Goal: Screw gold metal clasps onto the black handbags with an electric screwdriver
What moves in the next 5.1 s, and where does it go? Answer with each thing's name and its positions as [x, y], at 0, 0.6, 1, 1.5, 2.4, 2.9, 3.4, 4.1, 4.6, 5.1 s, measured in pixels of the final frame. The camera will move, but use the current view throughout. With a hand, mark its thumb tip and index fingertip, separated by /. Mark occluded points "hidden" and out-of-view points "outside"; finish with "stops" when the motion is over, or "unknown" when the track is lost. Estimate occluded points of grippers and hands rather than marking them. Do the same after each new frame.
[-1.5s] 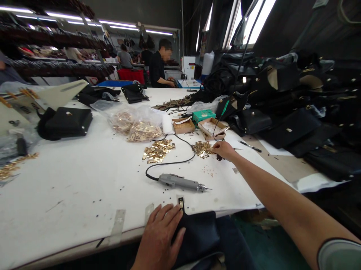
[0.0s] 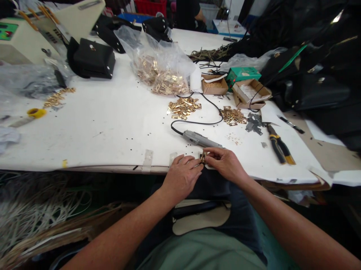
grey electric screwdriver: [201, 140] [201, 140] [201, 140] [201, 140] [201, 140] [210, 130] [295, 117] [282, 117] [272, 122] [240, 135]
black handbag with beige lining: [201, 201] [201, 200] [201, 199] [200, 196] [203, 199] [207, 192] [210, 192] [210, 189] [205, 195] [202, 200]
right hand: [206, 158]/[202, 151] [203, 158]/[200, 154] [204, 157]/[198, 155] [205, 156]/[201, 156] [205, 154]/[199, 154] [219, 139]/[217, 135] [274, 119]/[277, 119] [275, 109]/[267, 118] [271, 113]/[258, 123] [236, 127]/[228, 138]

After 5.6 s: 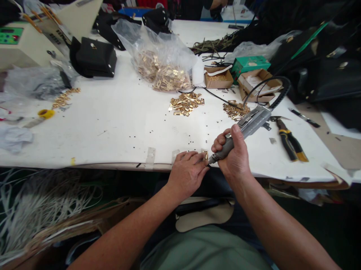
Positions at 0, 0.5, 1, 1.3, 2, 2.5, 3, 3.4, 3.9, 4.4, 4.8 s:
grey electric screwdriver: [241, 132] [241, 133] [242, 132] [248, 121] [225, 121] [222, 124] [267, 106] [301, 111] [285, 112] [287, 110] [274, 115]
right hand: [235, 125]/[228, 136] [235, 126]/[227, 138] [237, 125]/[229, 135] [236, 117]/[230, 128] [203, 128]/[206, 140] [199, 134]/[206, 143] [237, 112]/[232, 123] [278, 105]/[272, 117] [267, 107]/[264, 117] [273, 102]/[268, 112] [271, 101]/[261, 114]

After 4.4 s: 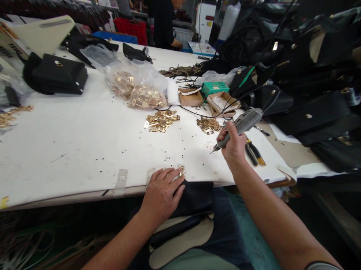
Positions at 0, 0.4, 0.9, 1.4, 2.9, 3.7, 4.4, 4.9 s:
grey electric screwdriver: [239, 127] [230, 132] [207, 144] [202, 148] hidden hidden [236, 156] [247, 130]
black handbag with beige lining: [184, 216] [184, 215] [183, 221] [183, 221] [177, 223] [172, 222] [185, 217] [185, 212]
gold metal clasp plate: [182, 171] [181, 172] [182, 172] [181, 174] [180, 182] [182, 181] [183, 171] [183, 170]
left hand: [181, 185]/[186, 178] [182, 186]/[186, 178] [186, 188]/[186, 180] [182, 185]/[185, 180] [171, 197]/[176, 190] outside/[4, 223] [176, 194]/[183, 190] [181, 184]/[186, 182]
right hand: [229, 121]/[228, 129] [226, 121]/[223, 131] [204, 133]/[202, 142] [195, 140]/[195, 147] unknown

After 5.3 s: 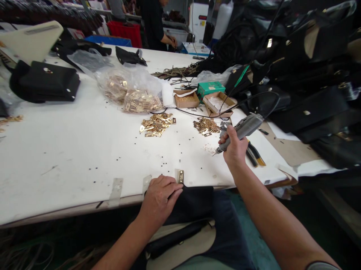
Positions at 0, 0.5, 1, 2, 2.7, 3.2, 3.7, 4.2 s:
grey electric screwdriver: [240, 131] [215, 151] [211, 154] [211, 156] [211, 156] [209, 151] [204, 151] [201, 149]
black handbag with beige lining: [183, 221] [182, 228] [182, 229] [182, 229] [183, 227] stops
right hand: [229, 126]/[229, 133] [210, 141]/[208, 150] [203, 145]/[204, 153] [202, 148]/[203, 156] [200, 149]/[201, 158] [197, 148]/[199, 157] [185, 153]/[189, 161] [179, 156]/[184, 163]

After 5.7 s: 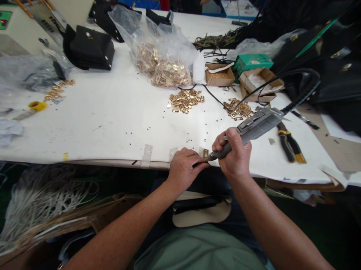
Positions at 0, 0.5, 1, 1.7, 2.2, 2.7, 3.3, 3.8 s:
grey electric screwdriver: [248, 131] [249, 132] [249, 131] [251, 131] [253, 129] [243, 129] [219, 131] [230, 135]
black handbag with beige lining: [201, 195] [201, 195] [201, 195] [202, 195] [202, 196] [202, 195] [206, 193] [205, 188]
right hand: [228, 128]/[228, 142] [230, 129]/[230, 141] [231, 128]/[230, 139] [232, 128]/[231, 139] [234, 125]/[233, 137] [219, 130]/[219, 140] [194, 146]/[202, 151] [203, 142]/[209, 151]

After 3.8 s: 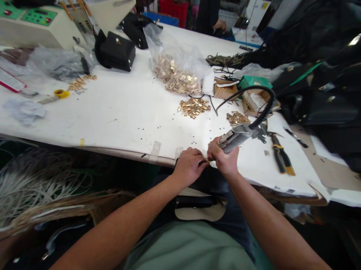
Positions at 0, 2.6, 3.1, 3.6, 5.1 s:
grey electric screwdriver: [232, 140] [220, 142] [220, 142] [220, 142] hidden
black handbag with beige lining: [201, 192] [344, 158] [344, 158] [344, 158] hidden
right hand: [210, 142]/[214, 151] [318, 147]/[317, 141] [288, 133]/[285, 131] [261, 128]/[262, 126] [162, 120]/[161, 117]

